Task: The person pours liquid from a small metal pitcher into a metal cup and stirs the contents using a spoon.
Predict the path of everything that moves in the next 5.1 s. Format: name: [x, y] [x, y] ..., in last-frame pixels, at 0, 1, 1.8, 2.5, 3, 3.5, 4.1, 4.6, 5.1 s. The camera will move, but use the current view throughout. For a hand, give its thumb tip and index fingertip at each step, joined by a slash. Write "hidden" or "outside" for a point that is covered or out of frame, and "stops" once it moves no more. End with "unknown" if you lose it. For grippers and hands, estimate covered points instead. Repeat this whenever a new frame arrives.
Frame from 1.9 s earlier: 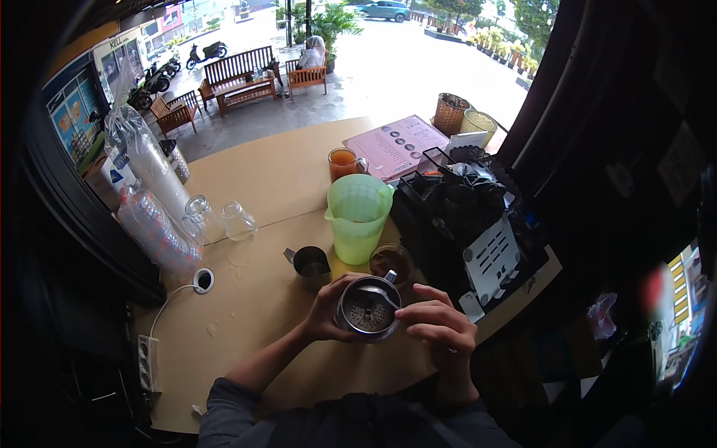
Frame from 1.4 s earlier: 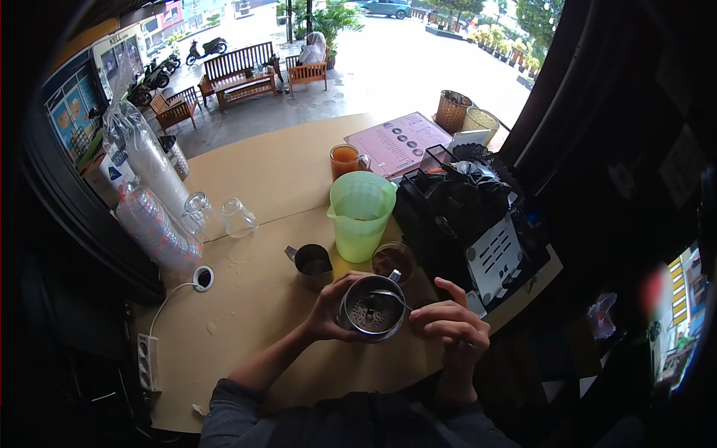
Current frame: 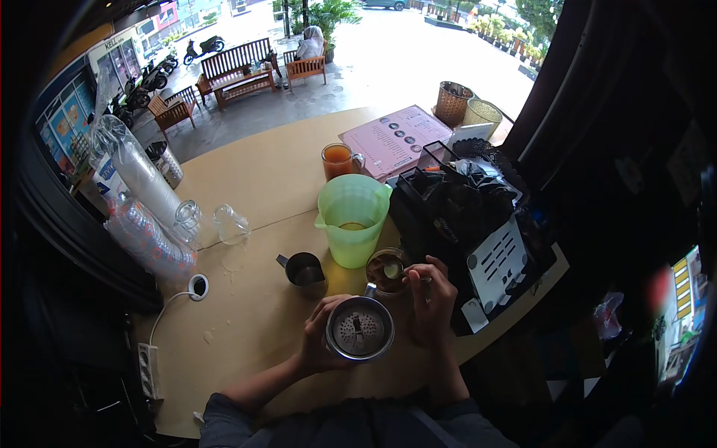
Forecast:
metal spoon: [412, 277] [417, 274] [434, 315] [391, 361] [386, 346] [379, 348] [378, 355] [383, 358] [384, 346]
left hand: [370, 357]/[352, 303] [369, 353]/[351, 301] [370, 350]/[350, 301] [373, 346]/[348, 301] [374, 343]/[347, 297] [378, 341]/[349, 298] [378, 347]/[348, 301] [300, 295]/[291, 265] [274, 230]/[273, 250]
right hand: [413, 271]/[411, 274] [435, 267]/[423, 274] [511, 318]/[480, 317] [431, 379]/[414, 368] [398, 368]/[401, 365] [386, 365]/[395, 362] [382, 374]/[397, 368] [385, 381]/[394, 374] [410, 371]/[399, 357]

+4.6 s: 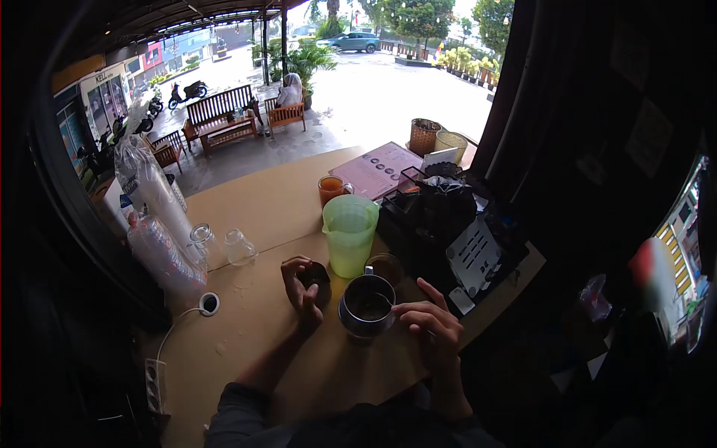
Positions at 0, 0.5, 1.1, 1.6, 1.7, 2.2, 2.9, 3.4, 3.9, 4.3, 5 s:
metal spoon: [391, 307] [390, 299] [391, 296] [392, 294] [392, 294] [401, 299] [407, 296] [406, 291] [379, 295] [375, 283] [378, 295]
small metal pitcher: [316, 279] [316, 279] [302, 254] [332, 254] [335, 252] [348, 258] [352, 255] [353, 256] [342, 259] [345, 258] [347, 267]
left hand: [316, 283]/[306, 262] [284, 246]/[282, 264] [278, 227]/[267, 248] [336, 199]/[307, 224] [346, 199]/[310, 225] [380, 216]/[341, 237] [380, 214]/[337, 232] [384, 218]/[336, 233] [363, 200]/[354, 228] [373, 199]/[332, 232] [385, 220]/[350, 246]
right hand: [396, 325]/[402, 321] [414, 312]/[403, 312] [418, 311]/[406, 308] [419, 309]/[407, 307] [420, 310]/[407, 308] [435, 313]/[418, 311] [438, 304]/[426, 302] [436, 296]/[427, 291] [387, 311]/[390, 299] [389, 297]/[390, 290] [402, 306]/[395, 301]

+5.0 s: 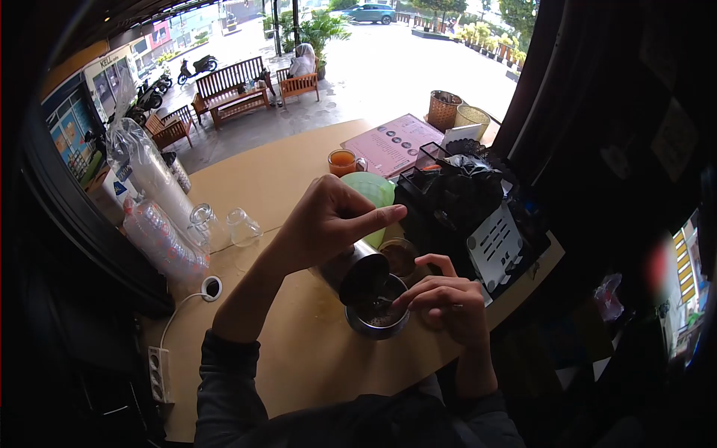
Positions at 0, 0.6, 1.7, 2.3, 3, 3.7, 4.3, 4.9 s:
metal spoon: [390, 301] [392, 305] [387, 292] [382, 289] [388, 294] [390, 289] [405, 297] [399, 301]
left hand: [403, 215]/[359, 244] [390, 208]/[348, 241] [395, 211]/[347, 245] [393, 210]/[352, 244] [390, 210]/[363, 241] [405, 210]/[357, 242] stops
right hand: [417, 318]/[409, 308] [421, 323]/[411, 308] [432, 293]/[408, 292] [427, 300]/[407, 298] [442, 296]/[413, 299] [424, 314]/[412, 300] [443, 320]/[425, 308] [403, 328]/[413, 310]

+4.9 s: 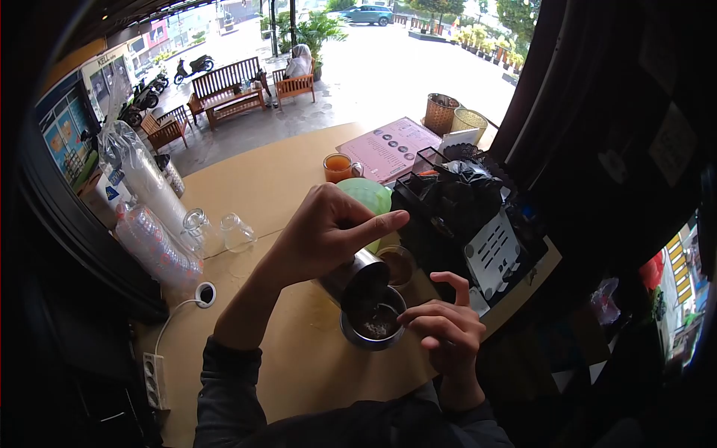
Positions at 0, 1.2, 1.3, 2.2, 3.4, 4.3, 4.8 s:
metal spoon: [397, 316] [407, 313] [408, 313] [397, 302] [396, 308] [390, 314] [382, 316]
right hand: [401, 344]/[411, 324] [437, 326]/[429, 321] [436, 328]/[429, 322] [405, 325]/[411, 314] [434, 336]/[416, 322] [448, 323]/[416, 322] [445, 316]/[414, 322]

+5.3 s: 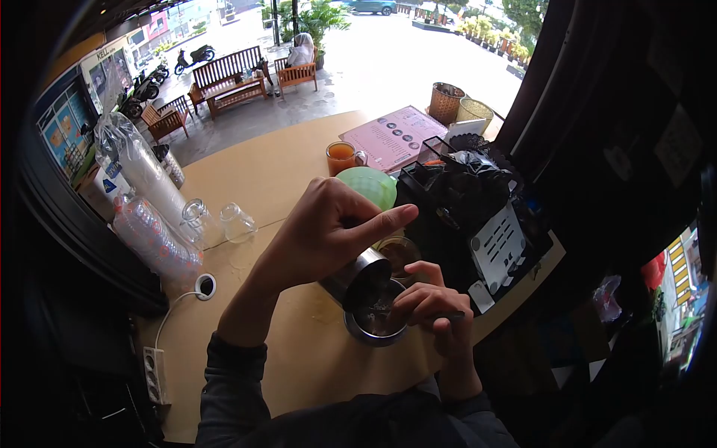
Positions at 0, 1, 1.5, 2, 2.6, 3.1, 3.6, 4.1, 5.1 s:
metal spoon: [388, 311] [405, 314] [408, 317] [401, 310] [399, 313] [407, 310] [383, 333] [406, 314] [397, 305]
small metal pitcher: [357, 279] [377, 284] [384, 284] [366, 285] [369, 289] [362, 295] [357, 291] [356, 288] [361, 282]
left hand: [406, 214]/[357, 250] [432, 227]/[386, 251] [441, 226]/[404, 243] [422, 221]/[374, 253] [428, 238]/[372, 260] [420, 260]/[344, 258] [414, 250]/[344, 257] [408, 234]/[339, 254] [412, 231]/[346, 251]
right hand: [453, 318]/[422, 321] [441, 351]/[426, 329] [437, 350]/[426, 328] [416, 359]/[415, 329] [416, 355]/[415, 328] [450, 348]/[429, 323] [395, 366]/[404, 348] [467, 355]/[429, 328] [413, 349]/[411, 325]

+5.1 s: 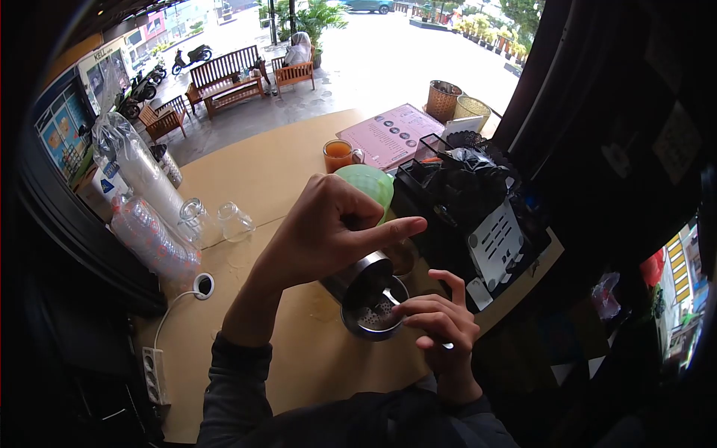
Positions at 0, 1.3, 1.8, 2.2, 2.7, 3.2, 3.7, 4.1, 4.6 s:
metal spoon: [394, 301] [391, 305] [399, 301] [407, 303] [393, 304] [392, 321] [390, 307] [397, 318] [393, 320]
left hand: [409, 228]/[343, 248] [418, 223]/[347, 242] [408, 218]/[340, 244] [408, 216]/[344, 244] [403, 220]/[340, 245] [416, 227]/[346, 241] [419, 237]/[350, 246] [419, 243]/[348, 248] [425, 240]/[349, 247]
right hand: [410, 346]/[409, 321] [401, 359]/[401, 326] [461, 325]/[416, 316] [473, 334]/[426, 316] [450, 336]/[413, 317] [457, 342]/[410, 326] [444, 345]/[411, 321] [394, 374]/[404, 338] [427, 370]/[405, 336]

